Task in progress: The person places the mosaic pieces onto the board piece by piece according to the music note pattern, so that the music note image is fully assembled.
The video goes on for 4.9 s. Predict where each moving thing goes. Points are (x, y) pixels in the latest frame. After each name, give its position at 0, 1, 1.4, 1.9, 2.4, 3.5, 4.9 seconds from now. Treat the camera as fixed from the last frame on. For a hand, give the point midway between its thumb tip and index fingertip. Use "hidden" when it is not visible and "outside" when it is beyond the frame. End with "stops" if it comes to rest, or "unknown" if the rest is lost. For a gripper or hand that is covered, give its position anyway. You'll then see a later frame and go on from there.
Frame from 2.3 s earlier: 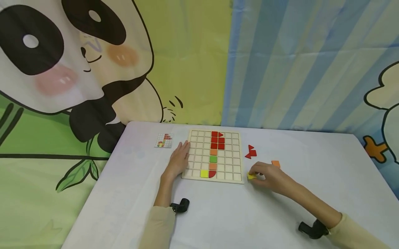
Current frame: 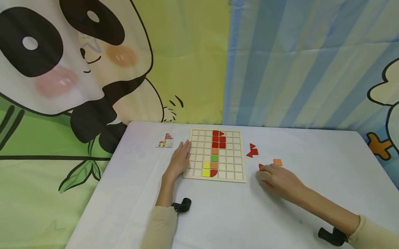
red quarter-circle tile: hidden (280, 173) (281, 174) (270, 168) (216, 158) (206, 159) (207, 158)
right hand: (259, 179) (278, 179) (278, 178) (266, 172) (214, 161) (204, 162) (259, 175)

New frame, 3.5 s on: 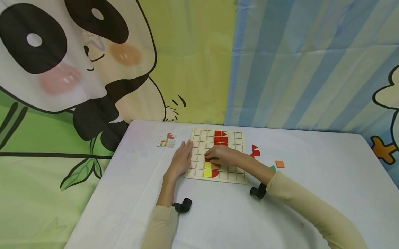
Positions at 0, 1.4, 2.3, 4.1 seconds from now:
red triangle tile: (254, 147) (254, 147) (254, 147) (230, 140)
right hand: (206, 162) (261, 177) (260, 164) (229, 144)

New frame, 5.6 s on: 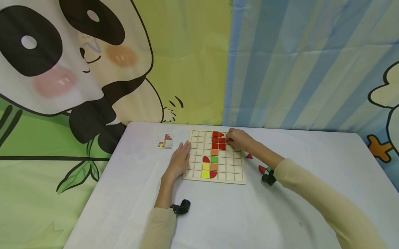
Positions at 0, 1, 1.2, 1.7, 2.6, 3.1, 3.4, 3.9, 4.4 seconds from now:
red square tile: hidden (254, 152) (253, 151) (243, 148) (228, 146) stops
right hand: (226, 143) (254, 156) (252, 156) (241, 152) (227, 149) (228, 151) (248, 154) (276, 168) (273, 170)

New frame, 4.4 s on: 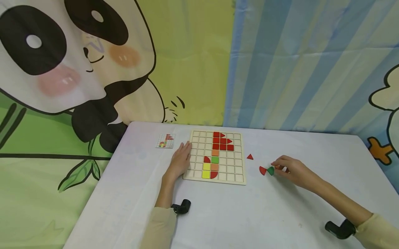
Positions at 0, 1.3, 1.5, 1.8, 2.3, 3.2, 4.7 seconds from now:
green quarter-circle tile: (271, 170) (271, 170) (274, 171) (266, 164) (230, 166) (198, 173) (199, 173)
right hand: (273, 171) (270, 174) (272, 175) (261, 168) (227, 168) (193, 174) (251, 171)

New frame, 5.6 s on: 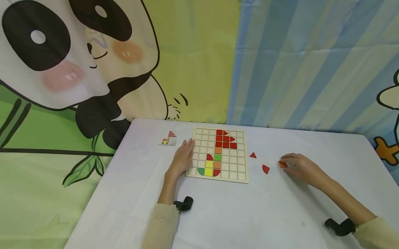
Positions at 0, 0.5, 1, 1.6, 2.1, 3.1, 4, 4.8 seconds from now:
orange square tile: (283, 165) (283, 165) (275, 160) (204, 165) stops
red quarter-circle tile: (266, 169) (266, 169) (266, 169) (266, 169) (266, 169) (266, 169) (266, 166) (239, 160)
right hand: (282, 167) (282, 168) (271, 164) (204, 168) (198, 166) (256, 169) (262, 170) (238, 162)

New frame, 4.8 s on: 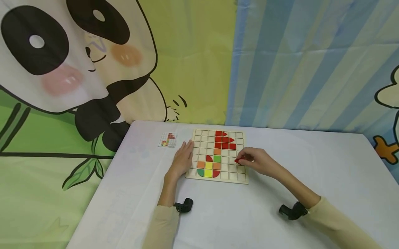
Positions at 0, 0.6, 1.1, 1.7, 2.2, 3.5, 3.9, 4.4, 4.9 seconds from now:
red quarter-circle tile: (238, 161) (201, 157) stops
red triangle tile: (252, 156) (252, 156) (252, 156) (252, 156) (252, 156) hidden hidden (254, 153) (240, 147)
right hand: (237, 162) (199, 157) (199, 160) (199, 160) (201, 160) (253, 161) (253, 162) (251, 157) (237, 150)

